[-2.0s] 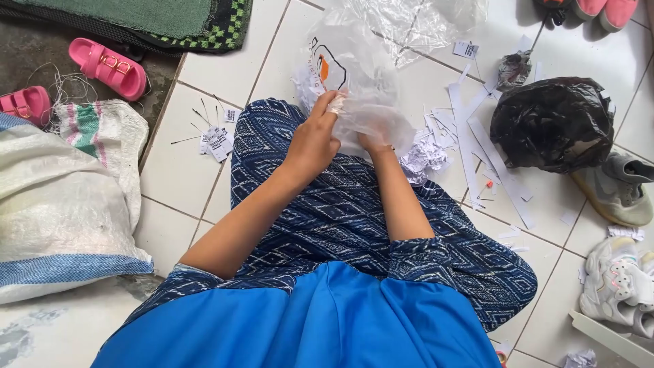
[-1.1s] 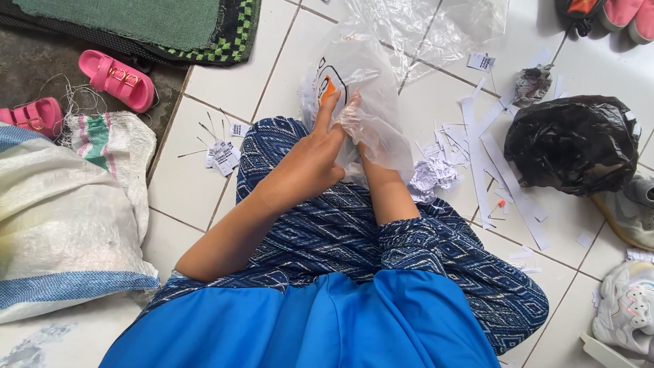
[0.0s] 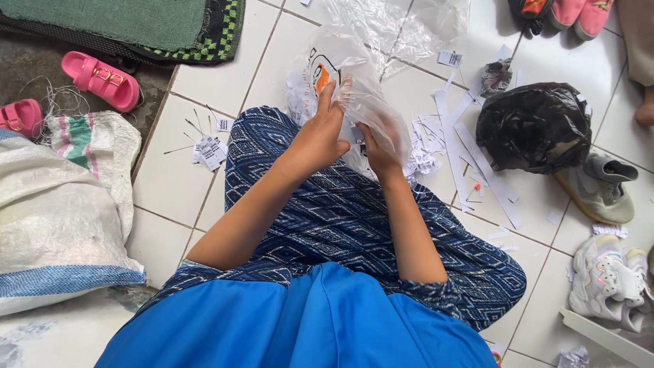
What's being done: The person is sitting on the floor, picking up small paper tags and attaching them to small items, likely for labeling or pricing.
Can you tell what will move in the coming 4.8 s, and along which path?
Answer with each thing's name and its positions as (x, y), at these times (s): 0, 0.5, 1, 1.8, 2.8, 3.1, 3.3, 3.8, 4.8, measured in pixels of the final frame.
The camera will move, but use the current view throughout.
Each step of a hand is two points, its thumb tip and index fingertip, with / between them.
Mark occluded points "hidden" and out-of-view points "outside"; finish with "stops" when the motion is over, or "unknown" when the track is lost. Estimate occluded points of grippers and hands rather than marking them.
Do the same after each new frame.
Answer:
translucent white plastic bag with orange logo: (345, 94) (357, 107) stops
small printed paper tag: hidden (418, 199) (411, 197) (429, 203) (427, 209) (421, 210) (424, 212) (426, 213) (430, 216)
small needle tool with red head: (477, 188) (477, 188) (482, 189) (491, 191) (485, 217) (470, 221) (458, 221) stops
left hand: (341, 147)/(340, 113) (404, 200)/(406, 175) (409, 204)/(406, 195) (425, 203)/(424, 198) (429, 209)/(429, 202) (424, 207)/(423, 201) (424, 209)/(424, 202) (425, 211)/(427, 202) (426, 212)/(433, 209)
right hand: (359, 121)/(361, 121) (426, 208)/(430, 205) (470, 194)/(477, 188) (485, 196)/(488, 197) (464, 216)/(469, 220) (449, 222)/(455, 227) (433, 217)/(443, 225) (428, 224)/(430, 220) (428, 225)/(430, 216)

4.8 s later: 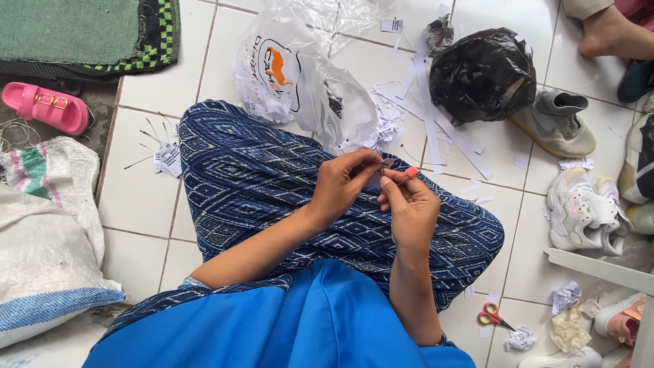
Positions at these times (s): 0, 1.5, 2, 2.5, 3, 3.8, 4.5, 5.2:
small needle tool with red head: (411, 172) (421, 178) (419, 178) (420, 177) (417, 175) (412, 168) (399, 164) (402, 162)

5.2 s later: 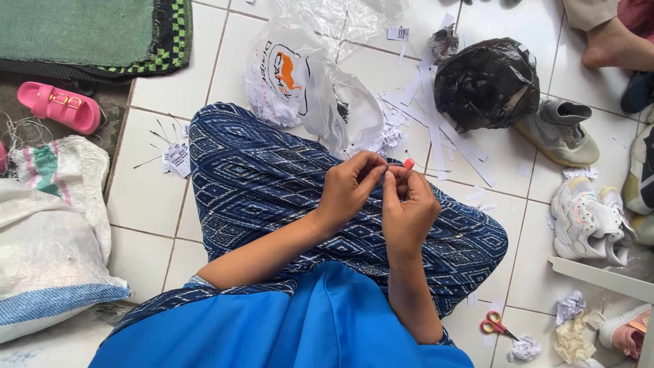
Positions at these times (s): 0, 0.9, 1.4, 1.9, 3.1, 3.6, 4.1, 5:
small printed paper tag: (391, 167) (391, 167) (391, 167) (394, 166) hidden hidden hidden (402, 198)
small needle tool with red head: (408, 165) (408, 162) (409, 163) (411, 157) (437, 149) stops
left hand: (383, 166)/(386, 164) (382, 165)/(385, 163) (384, 164)/(388, 163) (387, 162)/(390, 162) (338, 162)/(342, 160) (324, 172)/(326, 173) (328, 171)/(331, 171) (404, 193)/(406, 191)
right hand: (394, 173)/(390, 170) (393, 174)/(389, 171) (396, 174)/(392, 171) (399, 170)/(395, 167) (381, 147)/(384, 146) (352, 142)/(354, 141) (372, 133)/(373, 134) (411, 204)/(408, 203)

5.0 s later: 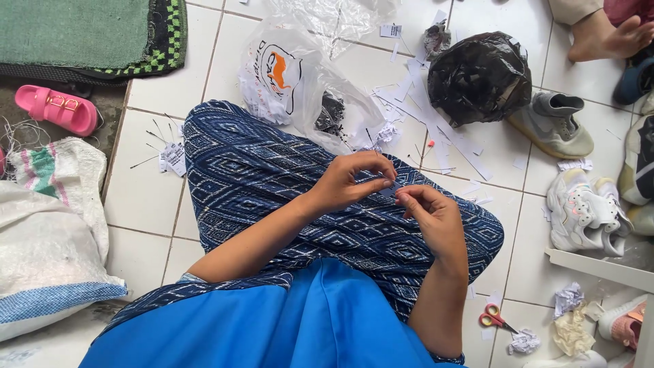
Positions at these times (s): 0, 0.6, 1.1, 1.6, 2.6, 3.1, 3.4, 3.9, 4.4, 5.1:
translucent white plastic bag with orange logo: (305, 87) (305, 87) (305, 87) (304, 78) (324, 62) stops
small printed paper tag: (391, 188) (384, 196) (359, 135) (348, 150) (367, 110) (348, 148) (347, 150) stops
left hand: (392, 183)/(394, 180) (393, 196)/(393, 192) (360, 129)/(361, 125) (349, 149)/(349, 144) (363, 103)/(360, 102) (344, 145)/(344, 140) (343, 146)/(344, 143) (346, 146)/(347, 144) stops
right hand: (402, 195)/(399, 194) (387, 155)/(384, 156) (397, 146)/(392, 143) (361, 114)/(386, 96) (414, 78)/(415, 76) (359, 151)/(356, 151) (352, 150)/(350, 150) stops

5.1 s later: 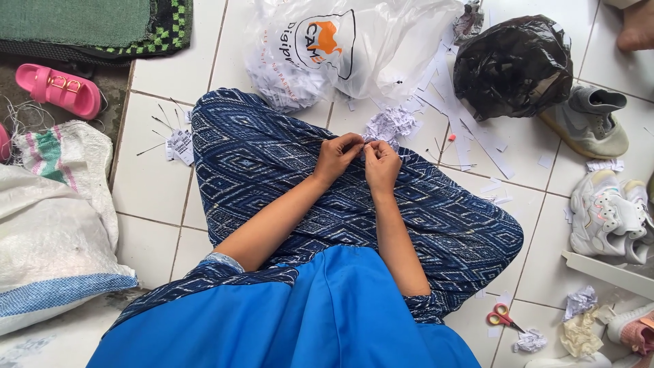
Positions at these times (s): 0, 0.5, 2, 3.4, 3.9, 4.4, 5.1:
small printed paper tag: (365, 148) (364, 148) (369, 147) (370, 151) (372, 145) (355, 147) (351, 167)
left hand: (361, 143)/(364, 141) (362, 142)/(362, 140) (364, 141)/(365, 140) (350, 128)/(348, 115) (372, 153)/(378, 130) (349, 159)/(355, 147) (343, 192)/(351, 185)
right hand: (367, 147)/(364, 147) (368, 147)/(366, 147) (357, 153)/(367, 135) (377, 150)/(374, 146) (379, 147)/(377, 142) (361, 148)/(358, 144) (358, 164)/(353, 159)

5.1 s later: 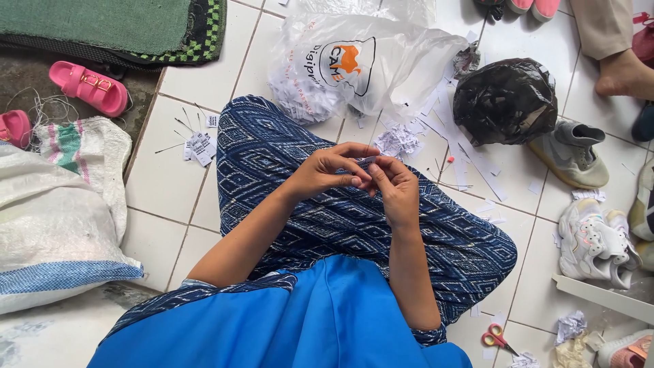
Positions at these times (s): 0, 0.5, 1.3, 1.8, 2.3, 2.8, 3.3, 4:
small printed paper tag: (368, 166) (286, 166) (217, 144) (218, 144) (221, 143) (211, 110) (379, 132) (372, 138)
left hand: (362, 185)/(369, 179) (287, 147)/(290, 139) (207, 131)/(202, 121) (218, 154)/(211, 137) (220, 149)/(219, 142) (219, 113)/(203, 108) (383, 136)/(371, 122) (380, 135)/(378, 125)
right hand: (373, 165)/(369, 161) (319, 188)/(318, 172) (366, 204)/(368, 193) (376, 203)/(376, 199) (370, 213)/(372, 208) (370, 209)/(369, 205) (363, 151)/(384, 135) (379, 157)/(391, 141)

